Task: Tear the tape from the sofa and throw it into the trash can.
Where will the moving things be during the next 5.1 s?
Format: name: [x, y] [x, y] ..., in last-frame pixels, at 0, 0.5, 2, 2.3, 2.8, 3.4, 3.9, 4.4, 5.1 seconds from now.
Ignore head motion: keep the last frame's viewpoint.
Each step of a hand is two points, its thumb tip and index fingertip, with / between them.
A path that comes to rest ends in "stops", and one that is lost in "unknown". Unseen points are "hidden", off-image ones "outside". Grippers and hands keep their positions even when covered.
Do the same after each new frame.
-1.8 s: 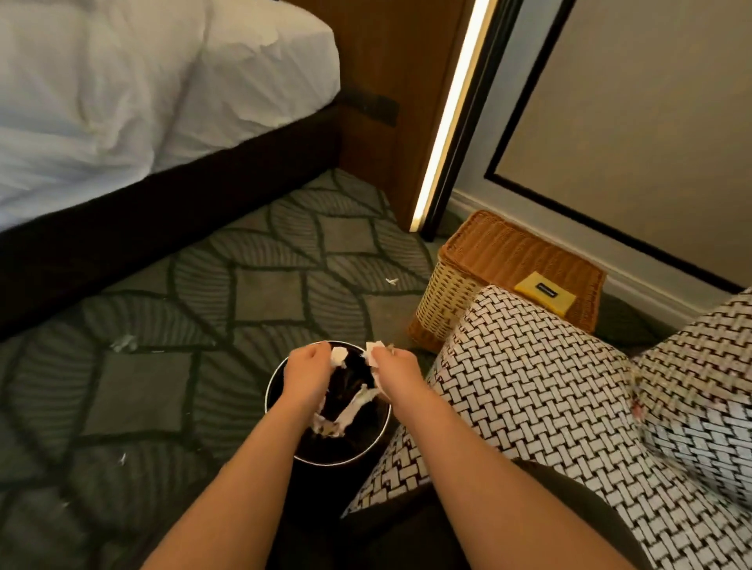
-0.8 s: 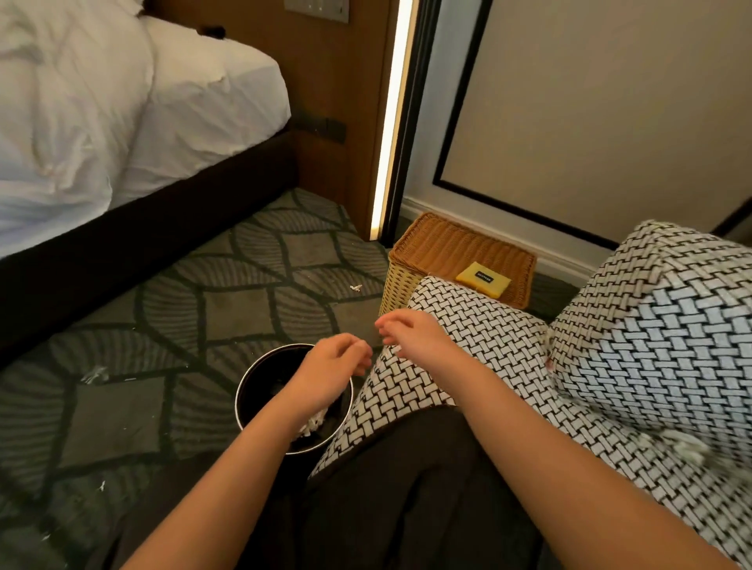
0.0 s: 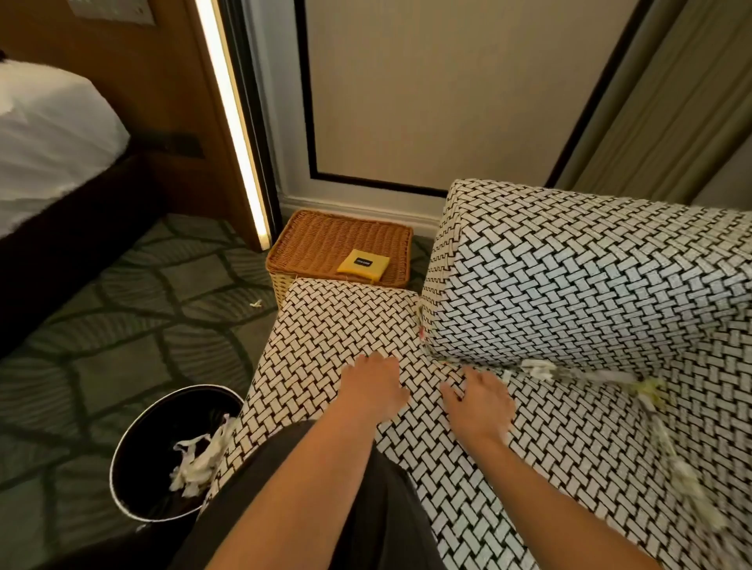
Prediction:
left hand: [405, 386]/[393, 364] [409, 358]/[401, 315] [433, 353]/[430, 304] [434, 352]/[427, 304] [429, 354]/[423, 295] [425, 354]/[424, 296] [431, 351]/[429, 307] [436, 352]/[430, 305] [420, 323]/[423, 319]
right hand: [443, 378]/[467, 362] [438, 352]/[460, 368] [446, 360]/[453, 364] stops

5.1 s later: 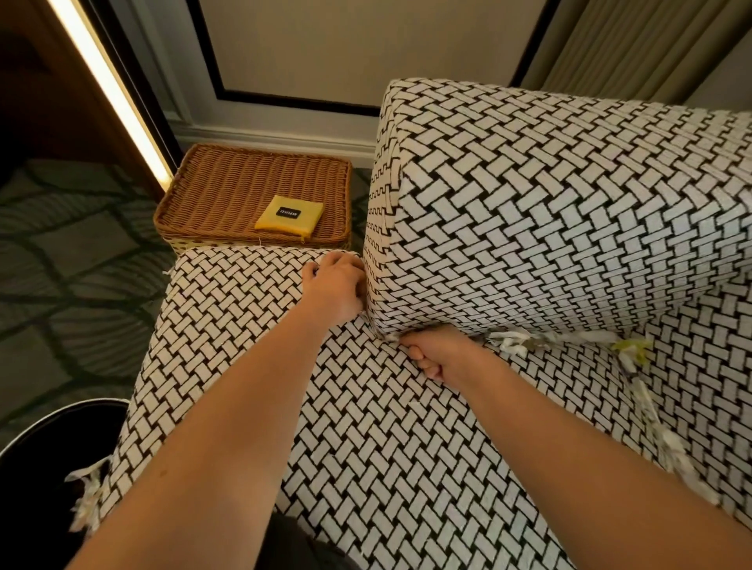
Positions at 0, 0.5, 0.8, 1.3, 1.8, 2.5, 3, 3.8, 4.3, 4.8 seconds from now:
crumpled multicolored tape: hidden [361, 296] [355, 299] [359, 297] [369, 314] [165, 433] [54, 469] [85, 473] stops
small white tape scrap: hidden [396, 338] [398, 339] [396, 343] [402, 337] [277, 372] outside hidden hidden hidden
left hand: [363, 293]/[367, 286] [355, 291]/[361, 299] [333, 295]/[336, 304] [362, 301]/[339, 273] [357, 318]/[356, 311] [62, 484]/[105, 487] outside outside/[23, 442] [201, 423]/[229, 405] [346, 385]/[338, 327]
right hand: [400, 343]/[409, 347] [402, 337]/[401, 351] [410, 334]/[410, 354] [379, 333]/[403, 347] [397, 332]/[399, 341] [272, 368]/[277, 398] outside [66, 397]/[65, 383] [401, 402]/[409, 359] [375, 337]/[412, 354]

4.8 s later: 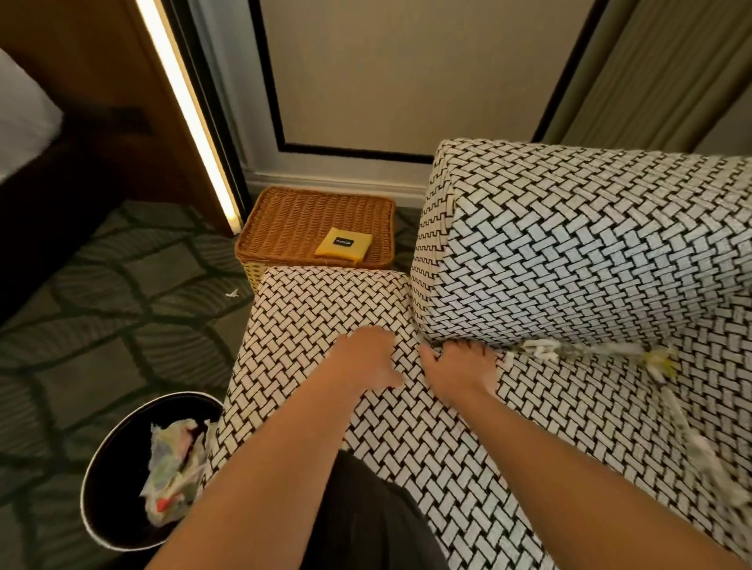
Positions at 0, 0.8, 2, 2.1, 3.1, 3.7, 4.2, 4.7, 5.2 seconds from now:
short white tape strip: hidden hidden [419, 334] [422, 335] [409, 339] [403, 344] [241, 409] hidden hidden
left hand: [402, 375]/[393, 330] [432, 359]/[422, 299] [420, 332]/[415, 317] [423, 332]/[415, 325] [398, 334]/[401, 337] [384, 348]/[400, 355] [228, 416]/[239, 422] [161, 422]/[168, 422] [322, 370]/[328, 373]
right hand: [423, 340]/[453, 360] [427, 339]/[426, 350] [433, 335]/[419, 334] [434, 337]/[418, 340] [423, 335]/[424, 339] [383, 404]/[387, 364] [286, 408]/[281, 375] [251, 368]/[235, 348] [340, 410]/[324, 372]

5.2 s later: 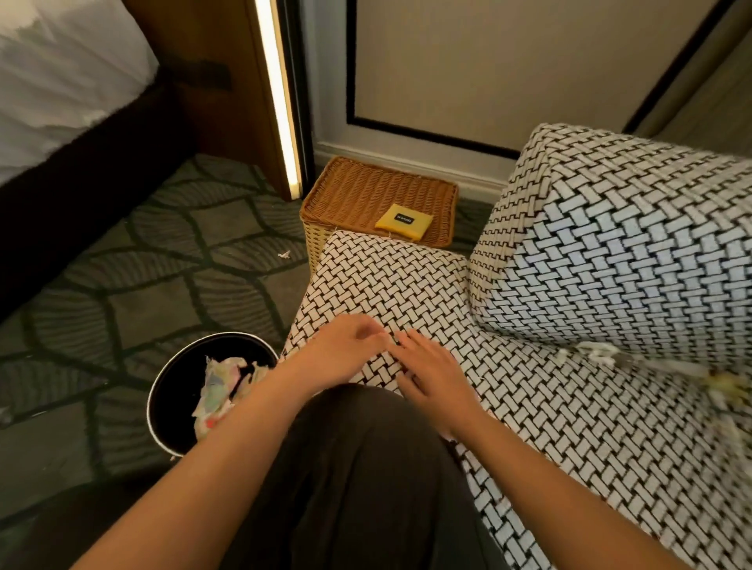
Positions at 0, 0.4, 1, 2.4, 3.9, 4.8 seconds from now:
wide white tape piece: [598, 353] [598, 353] [598, 353] [589, 368] [207, 360] hidden
left hand: [390, 328]/[392, 333] [524, 389]/[506, 376] [580, 382]/[576, 348] [554, 340]/[557, 348] [160, 375]/[172, 372] [355, 354]/[364, 362]
right hand: [394, 370]/[383, 333] [557, 398]/[564, 366] [593, 361]/[615, 352] [620, 359]/[605, 380] [205, 336]/[219, 356] [385, 354]/[377, 356]

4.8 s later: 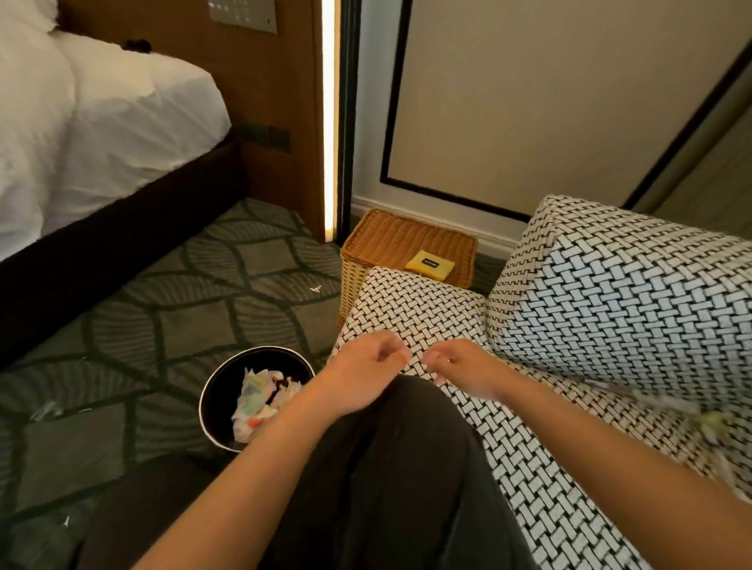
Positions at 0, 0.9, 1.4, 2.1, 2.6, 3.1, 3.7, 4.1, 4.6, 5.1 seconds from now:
brown and white tape wad: hidden [609, 391] [609, 391] [609, 391] [614, 392] [617, 387] [575, 368] [573, 366] [572, 369] [561, 393]
left hand: [410, 346]/[415, 354] [573, 423]/[566, 397] [615, 405]/[595, 378] [612, 394]/[588, 383] [610, 390]/[584, 383] [600, 376]/[600, 387] [561, 366]/[568, 372] [562, 362]/[565, 359] [562, 366]/[569, 363] [551, 390]/[551, 388]
right hand: [424, 358]/[416, 361] [640, 416]/[663, 407] [631, 397]/[660, 401] [632, 394]/[639, 399] [634, 395]/[633, 404] [655, 397]/[646, 399] [618, 385]/[633, 406] [637, 399]/[636, 407] [650, 399]/[635, 404] [647, 416]/[645, 416]

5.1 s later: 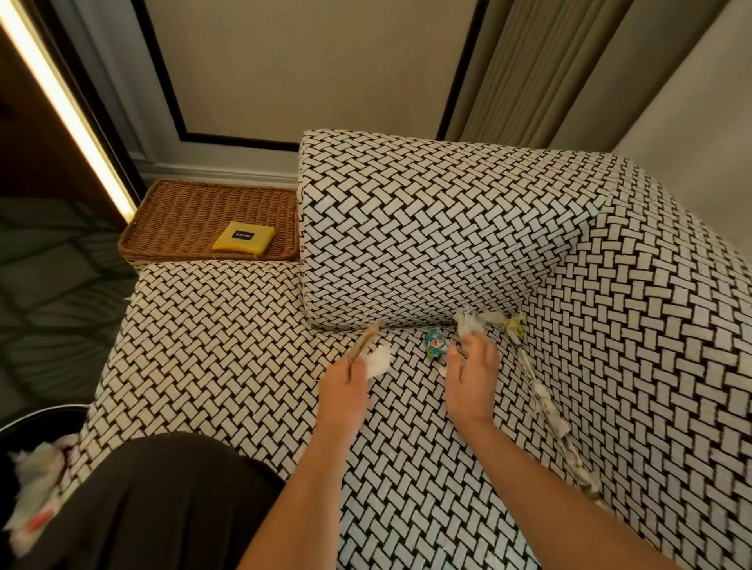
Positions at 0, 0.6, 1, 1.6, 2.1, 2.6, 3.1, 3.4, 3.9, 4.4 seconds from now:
brown and white tape wad: [372, 353] [366, 365] [370, 391] [151, 366] outside outside outside hidden hidden hidden
teal and white tape wad: [447, 337] [434, 337] [425, 370] [231, 358] outside outside [16, 458] hidden hidden hidden
left hand: [359, 356]/[364, 350] [350, 369]/[363, 366] [356, 397]/[373, 406] [120, 372]/[148, 407] outside outside outside outside [26, 427]/[66, 422] [351, 410]/[359, 408]
right hand: [452, 344]/[454, 343] [427, 344]/[432, 334] [406, 365]/[414, 371] [219, 327]/[213, 353] outside [6, 430]/outside outside/[8, 440] outside [141, 370]/[113, 384] [439, 387]/[428, 381]

